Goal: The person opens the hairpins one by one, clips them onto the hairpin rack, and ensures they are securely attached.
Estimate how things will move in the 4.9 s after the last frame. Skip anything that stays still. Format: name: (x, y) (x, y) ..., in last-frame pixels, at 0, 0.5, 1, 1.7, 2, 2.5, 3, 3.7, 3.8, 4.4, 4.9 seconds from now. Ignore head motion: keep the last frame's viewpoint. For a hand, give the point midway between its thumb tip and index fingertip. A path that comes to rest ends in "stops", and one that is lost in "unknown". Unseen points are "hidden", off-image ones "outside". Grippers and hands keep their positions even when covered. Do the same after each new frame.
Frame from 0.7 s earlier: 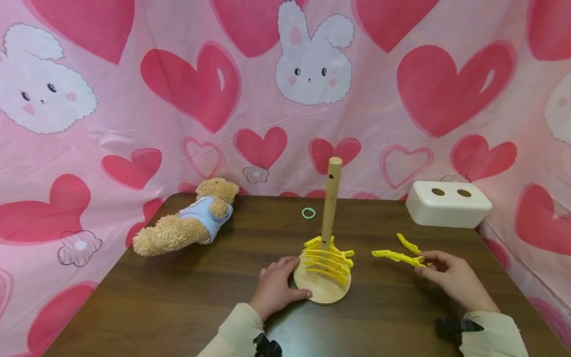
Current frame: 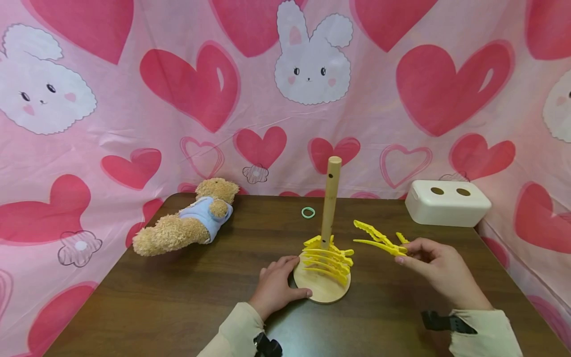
yellow hairpin clip: (382, 242) (357, 244) (341, 244) (332, 244) stops
right hand: (402, 257) (375, 261) (358, 259) (347, 258) (347, 256) (348, 251) (362, 248) (423, 234) (428, 233) (437, 243) (438, 254)

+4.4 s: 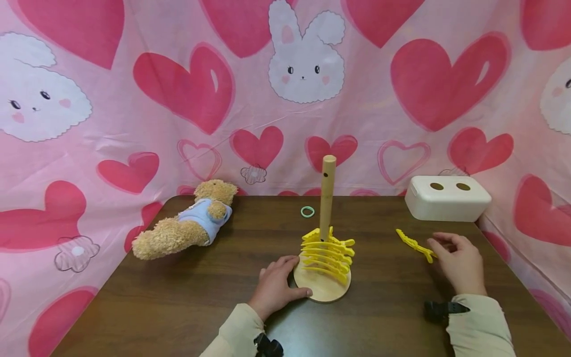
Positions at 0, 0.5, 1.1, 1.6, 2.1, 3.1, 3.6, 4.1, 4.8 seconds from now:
yellow hairpin clip: (417, 246) (417, 246) (417, 247) (405, 246) (401, 243) (395, 229) (382, 229) (356, 235) (337, 238)
right hand: (437, 239) (439, 250) (437, 254) (430, 259) (419, 258) (414, 242) (403, 246) (377, 252) (359, 252)

